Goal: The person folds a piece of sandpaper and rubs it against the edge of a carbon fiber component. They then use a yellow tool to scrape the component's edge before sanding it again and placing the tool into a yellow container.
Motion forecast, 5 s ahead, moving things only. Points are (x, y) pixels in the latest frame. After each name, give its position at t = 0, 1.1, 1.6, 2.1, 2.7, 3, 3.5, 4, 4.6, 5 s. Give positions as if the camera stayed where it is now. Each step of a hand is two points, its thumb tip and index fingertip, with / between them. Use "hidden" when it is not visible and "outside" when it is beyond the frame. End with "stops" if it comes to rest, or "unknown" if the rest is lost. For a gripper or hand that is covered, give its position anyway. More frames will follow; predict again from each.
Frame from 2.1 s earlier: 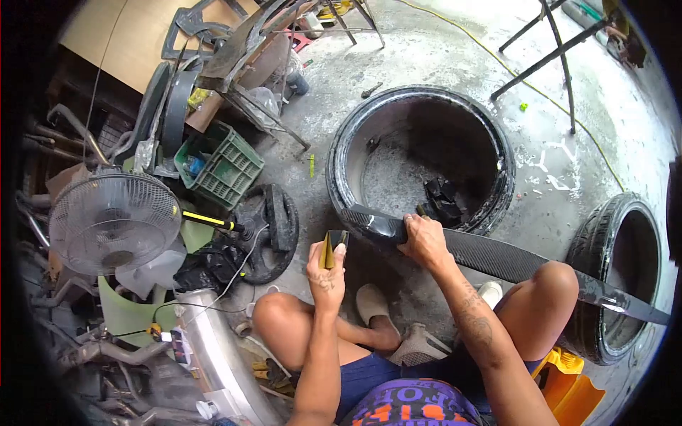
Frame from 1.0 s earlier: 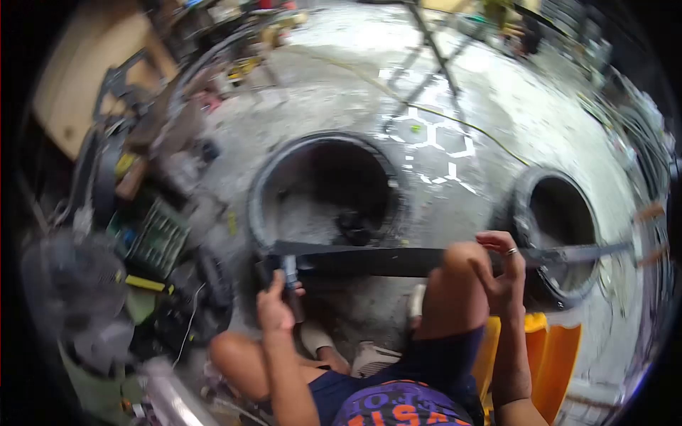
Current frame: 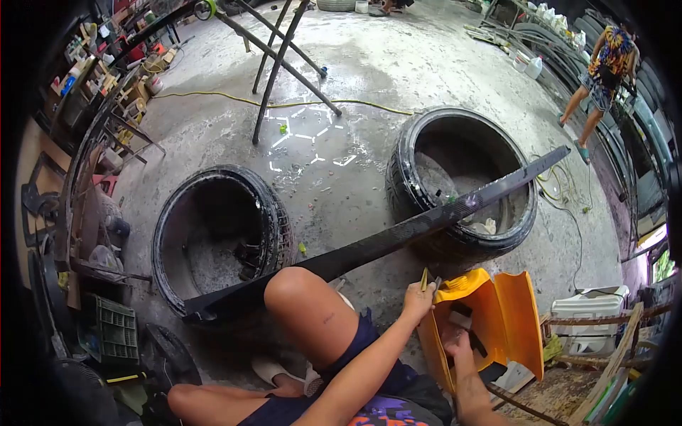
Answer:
long black carbon fiber strip: (384, 242) (384, 242) (384, 242) (384, 242) (312, 263) (307, 274) stops
folded black sandpaper with yellow backing: (430, 282) (425, 275) (431, 275) (434, 270) (261, 213) (186, 314) (195, 321) (201, 322) (204, 321) (197, 316)
left hand: (435, 282)/(434, 291) (432, 275)/(431, 283) (433, 274)/(432, 282) (439, 271)/(440, 275) (269, 218)/(284, 222) (182, 303)/(188, 307) (189, 318)/(196, 309) (191, 315)/(201, 303) (200, 321)/(206, 318) (188, 316)/(195, 311)
right hand: (463, 327)/(455, 325) (456, 320)/(451, 321) (459, 287)/(449, 293) (449, 276)/(449, 268) (418, 219)/(412, 207) (229, 240)/(227, 228) (205, 315)/(204, 307) (204, 310)/(208, 301) stops

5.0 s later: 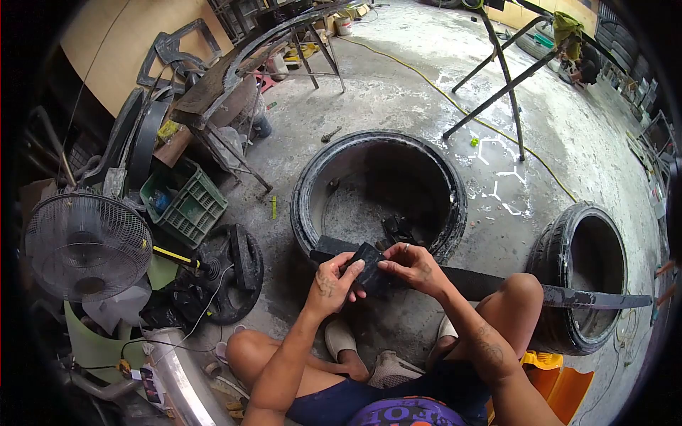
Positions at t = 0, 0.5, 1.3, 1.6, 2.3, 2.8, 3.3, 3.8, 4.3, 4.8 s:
folded black sandpaper with yellow backing: (369, 267) (366, 261) (366, 263) (367, 265) (363, 267) (365, 269) (360, 266) (361, 258) (281, 245) (274, 243)
left hand: (362, 264)/(366, 262) (352, 254)/(354, 251) (360, 263)/(370, 264) (356, 264)/(369, 267) (356, 262)/(364, 265) (359, 262)/(368, 266) (359, 263)/(364, 268) (368, 261)/(363, 249) (288, 248)/(287, 246) (278, 246)/(279, 244)
right hand: (381, 265)/(383, 261) (384, 267)/(381, 251) (385, 261)/(383, 246) (385, 262)/(381, 248) (382, 265)/(377, 253) (384, 263)/(377, 251) (388, 253)/(389, 246) (382, 254)/(380, 253) (355, 296)/(345, 264) (374, 299)/(352, 279)

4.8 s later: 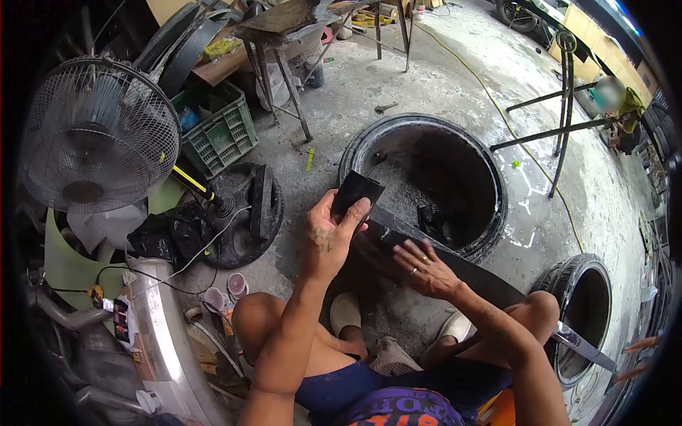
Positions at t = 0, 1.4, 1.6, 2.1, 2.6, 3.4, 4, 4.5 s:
long black carbon fiber strip: (493, 290) (477, 290) stops
folded black sandpaper with yellow backing: (358, 196) hidden hidden (370, 239) (370, 237) (371, 238) hidden hidden
left hand: (366, 201)/(361, 199) (366, 272)/(369, 229) (374, 281)/(383, 240) (376, 241)/(368, 234) (374, 239)/(369, 237) (374, 240)/(370, 241) (364, 272)/(367, 229) (368, 269)/(378, 232)
right hand: (409, 282)/(396, 256) (411, 269)/(417, 240) (410, 267)/(416, 241) (411, 267)/(416, 241) (410, 266)/(416, 246) (413, 266)/(416, 244) (413, 264)/(417, 243) (412, 265)/(417, 238)

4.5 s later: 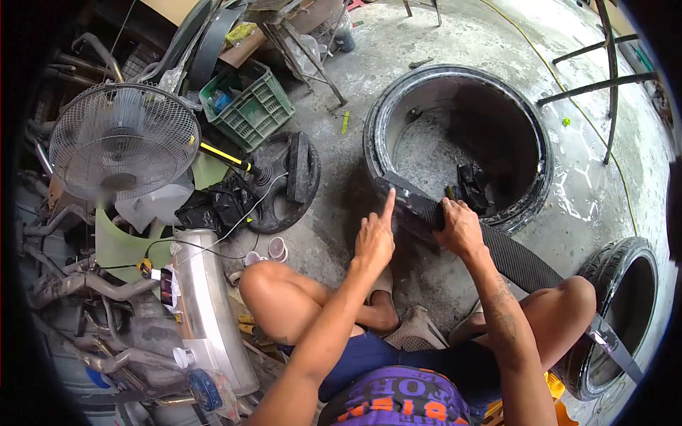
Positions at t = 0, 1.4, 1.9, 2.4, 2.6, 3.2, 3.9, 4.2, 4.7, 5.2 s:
folded black sandpaper with yellow backing: hidden (400, 203) (403, 200) (396, 190) (406, 196) hidden hidden hidden (377, 177) (377, 179)
left hand: (388, 231)/(395, 192) (402, 212)/(398, 203) (406, 206)/(399, 196) (406, 203)/(400, 196) (409, 200)/(403, 192) (376, 219)/(380, 177) (377, 224)/(385, 181) (376, 220)/(385, 178) (380, 182)/(376, 175) (380, 180)/(375, 172)

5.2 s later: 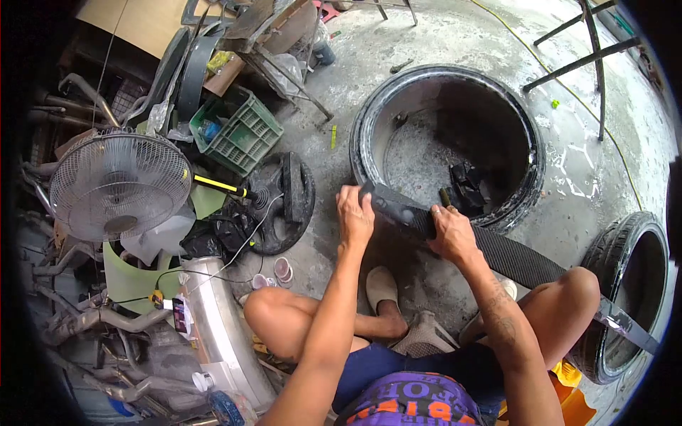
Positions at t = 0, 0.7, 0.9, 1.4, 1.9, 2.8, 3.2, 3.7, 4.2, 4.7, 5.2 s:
folded black sandpaper with yellow backing: (364, 194) (365, 199) (367, 194) (358, 221) (369, 218) (391, 213) (405, 221) (397, 209) (398, 210) (400, 212) (396, 224)
left hand: (367, 195)/(362, 188) (365, 199)/(356, 193) (372, 195)/(365, 189) (362, 226)/(341, 200) (395, 250)/(400, 210) (393, 215)/(387, 206) (408, 223)/(404, 215) (400, 213)/(396, 206) (399, 213)/(395, 206) (403, 216)/(399, 206) (395, 252)/(399, 207)

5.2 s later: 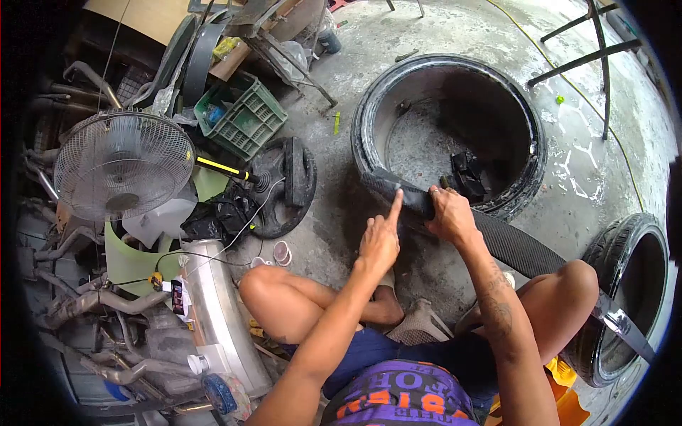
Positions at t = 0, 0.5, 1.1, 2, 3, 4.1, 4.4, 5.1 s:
folded black sandpaper with yellow backing: (393, 206) (388, 217) (403, 189) (403, 203) (402, 201) (383, 210) (396, 190) (377, 193)
left hand: (392, 236)/(397, 190) (391, 221)/(384, 213) (407, 194)/(401, 189) (406, 204)/(401, 198) (405, 202)/(401, 196) (382, 214)/(368, 188) (401, 191)/(396, 184) (382, 194)/(374, 192)

